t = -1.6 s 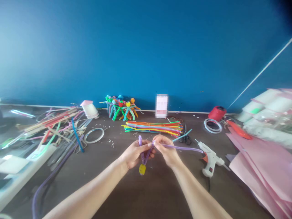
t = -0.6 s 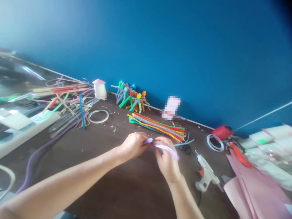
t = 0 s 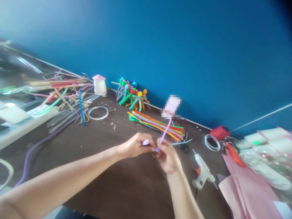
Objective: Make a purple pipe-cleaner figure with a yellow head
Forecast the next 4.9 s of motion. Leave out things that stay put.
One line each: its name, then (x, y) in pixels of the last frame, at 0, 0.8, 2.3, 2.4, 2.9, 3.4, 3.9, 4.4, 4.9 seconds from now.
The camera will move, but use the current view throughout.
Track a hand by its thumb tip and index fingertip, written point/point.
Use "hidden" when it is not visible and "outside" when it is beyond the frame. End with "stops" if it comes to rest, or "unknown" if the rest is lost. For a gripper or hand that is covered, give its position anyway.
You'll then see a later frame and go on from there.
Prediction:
purple pipe-cleaner figure with yellow head: (151, 145) (144, 145) (150, 140) (149, 138) (148, 135) (149, 141) (148, 139) (149, 144) (145, 142)
left hand: (156, 150)/(157, 152) (155, 139)/(151, 143) (156, 145)/(156, 146) (155, 142)/(155, 144) (152, 137)/(151, 138) (147, 143)/(148, 147) (147, 144)/(148, 144) (150, 150)/(152, 150) (156, 141)/(152, 143)
right hand: (158, 144)/(159, 145) (157, 141)/(156, 143) (158, 141)/(160, 144) (158, 140)/(158, 143) (154, 145)/(150, 144) (154, 143)/(153, 144) (152, 143)/(152, 144) (154, 145)/(153, 145) (159, 139)/(158, 140)

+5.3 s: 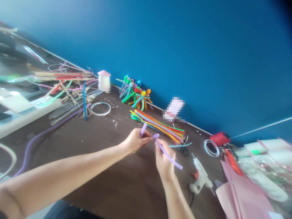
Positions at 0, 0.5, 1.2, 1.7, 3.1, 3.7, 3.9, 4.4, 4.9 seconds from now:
purple pipe-cleaner figure with yellow head: (147, 134) (149, 134) (151, 146) (145, 134) (145, 138) (149, 138) (151, 145) (147, 137) (145, 132)
left hand: (154, 138)/(152, 140) (151, 137)/(151, 138) (154, 153)/(155, 154) (154, 137)/(152, 138) (154, 141)/(156, 139) (150, 139)/(149, 143) (150, 146)/(149, 149) (156, 142)/(153, 143) (152, 138)/(151, 137)
right hand: (158, 144)/(155, 140) (157, 146)/(154, 140) (158, 144)/(159, 145) (157, 142)/(156, 144) (158, 142)/(158, 144) (154, 146)/(151, 147) (156, 145)/(156, 147) (159, 143)/(161, 146) (153, 147)/(151, 145)

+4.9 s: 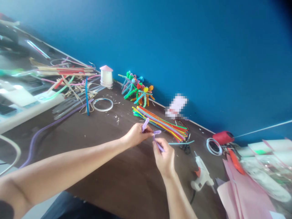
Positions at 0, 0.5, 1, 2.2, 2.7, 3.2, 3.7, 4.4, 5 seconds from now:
purple pipe-cleaner figure with yellow head: (147, 129) (152, 138) (146, 138) (154, 131) (151, 128) (151, 129) (154, 135) (147, 130) (149, 131)
left hand: (154, 134)/(153, 134) (152, 141)/(152, 143) (155, 137)/(155, 137) (152, 128)/(156, 135) (154, 134)/(153, 132) (154, 136)/(154, 134) (156, 143)/(155, 141) (153, 134)/(152, 131) (153, 134)/(152, 135)
right hand: (155, 144)/(153, 142) (159, 140)/(157, 142) (156, 142)/(155, 139) (162, 143)/(157, 142) (162, 140)/(160, 137) (161, 140)/(158, 140) (163, 142)/(160, 141) (156, 138)/(151, 139) (155, 143)/(152, 144)

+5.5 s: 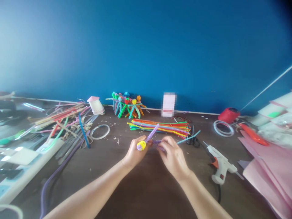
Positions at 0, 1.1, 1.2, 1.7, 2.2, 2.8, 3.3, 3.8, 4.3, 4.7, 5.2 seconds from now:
purple pipe-cleaner figure with yellow head: (148, 140) (146, 139) (145, 140) (147, 141) (150, 144) (151, 146) (145, 140) (145, 140) (145, 139) (148, 141) (151, 145)
left hand: (150, 142)/(150, 144) (153, 143)/(151, 141) (152, 142)/(150, 140) (151, 143)/(152, 143) (151, 146)/(150, 151) (157, 152)/(156, 151) (151, 142)/(150, 140) (151, 143)/(150, 142) (151, 143)/(150, 142) (153, 145)/(152, 144) (154, 148)/(156, 148)
right hand: (160, 147)/(158, 149) (159, 144)/(158, 147) (156, 146)/(155, 149) (159, 150)/(156, 151) (162, 147)/(159, 150) (160, 145)/(162, 148) (155, 147)/(154, 152) (157, 149)/(154, 150) (158, 152)/(155, 143) (157, 150)/(156, 147) (158, 145)/(160, 152)

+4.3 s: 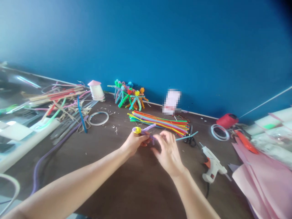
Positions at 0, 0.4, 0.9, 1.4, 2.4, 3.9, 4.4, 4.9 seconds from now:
purple pipe-cleaner figure with yellow head: (145, 132) (147, 134) (150, 138) (146, 133) (149, 136) (147, 134) (149, 137) (147, 134)
left hand: (151, 136)/(149, 135) (152, 139)/(151, 138) (153, 142)/(154, 142) (152, 138)/(151, 137) (154, 143)/(152, 142) (152, 139)/(150, 138) (152, 141)/(151, 141) (151, 138)/(150, 138)
right hand: (156, 146)/(154, 137) (155, 144)/(155, 141) (157, 140)/(158, 146) (158, 140)/(159, 139) (157, 141)/(158, 145) (155, 142)/(157, 141) (156, 143)/(155, 143) (156, 142)/(154, 140)

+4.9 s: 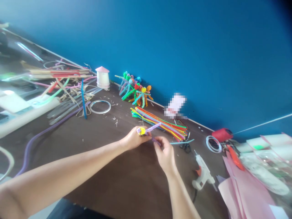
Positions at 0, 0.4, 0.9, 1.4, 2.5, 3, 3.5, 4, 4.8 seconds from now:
purple pipe-cleaner figure with yellow head: (148, 132) (149, 134) (149, 133) (148, 133) (147, 134) (148, 134) (148, 134) (151, 141) (150, 133)
left hand: (151, 138)/(150, 137) (151, 138)/(151, 138) (153, 140)/(151, 139) (153, 141)/(151, 139) (151, 141)/(150, 138) (152, 141)/(151, 140) (151, 141)/(150, 140) (154, 144)/(150, 146) (153, 140)/(151, 138)
right hand: (155, 142)/(154, 140) (156, 142)/(154, 141) (155, 143)/(154, 143) (155, 144)/(153, 143) (155, 144)/(153, 142) (153, 145)/(152, 144) (155, 144)/(154, 145) (156, 146)/(155, 147) (157, 145)/(155, 143)

